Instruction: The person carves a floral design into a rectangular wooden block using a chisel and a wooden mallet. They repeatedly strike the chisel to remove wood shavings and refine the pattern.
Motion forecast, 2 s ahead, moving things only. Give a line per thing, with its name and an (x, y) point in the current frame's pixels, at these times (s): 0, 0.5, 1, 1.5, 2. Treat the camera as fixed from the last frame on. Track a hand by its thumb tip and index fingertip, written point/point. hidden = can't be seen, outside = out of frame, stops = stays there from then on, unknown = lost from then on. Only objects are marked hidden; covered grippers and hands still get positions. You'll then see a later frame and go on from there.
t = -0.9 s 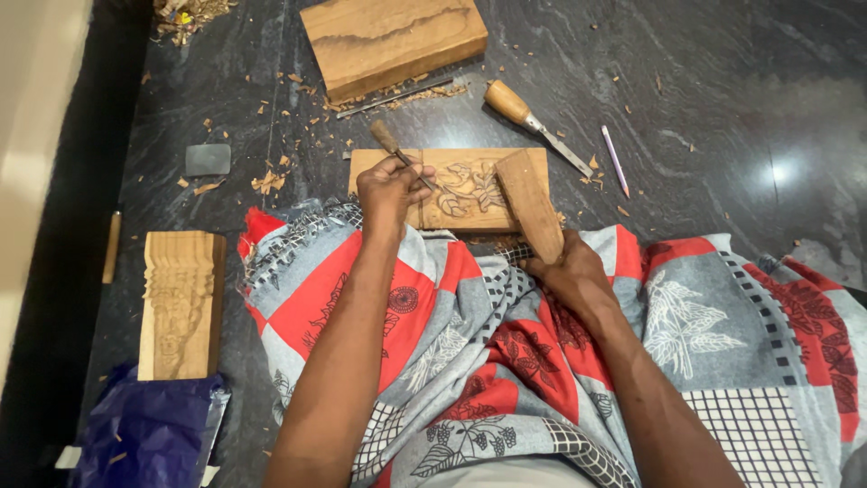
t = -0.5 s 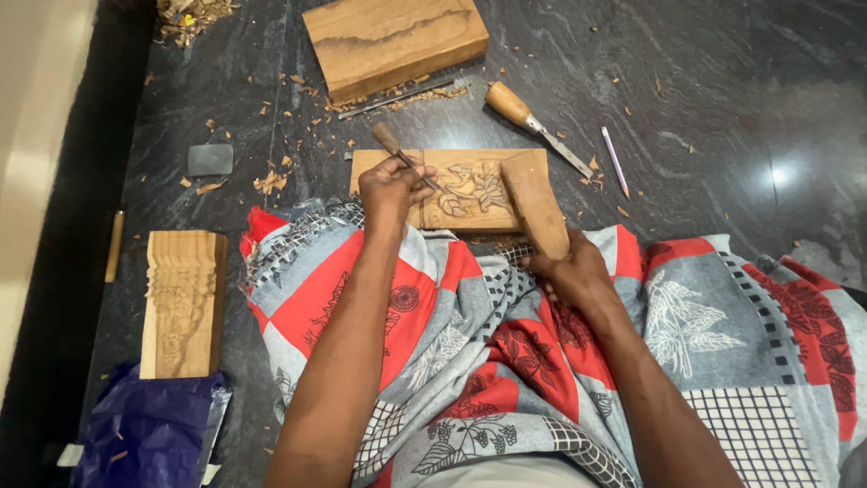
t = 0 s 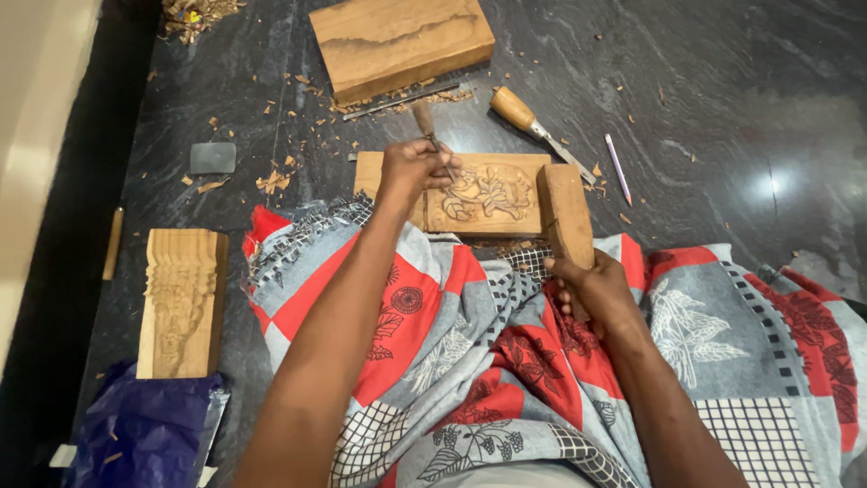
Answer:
thin chisel with dark wooden handle: (433, 138) (439, 145) (448, 148) (451, 150) (460, 147)
wooden mallet: (569, 228) (565, 225) (562, 224) (559, 221) (545, 67)
left hand: (445, 153)/(449, 152) (450, 159)/(455, 159) (455, 169)/(459, 164) (456, 174)/(462, 168) (458, 174)/(466, 170)
right hand: (548, 262)/(556, 262) (543, 263)/(554, 261) (541, 263)/(551, 262) (542, 264)/(555, 262) (551, 138)/(573, 72)

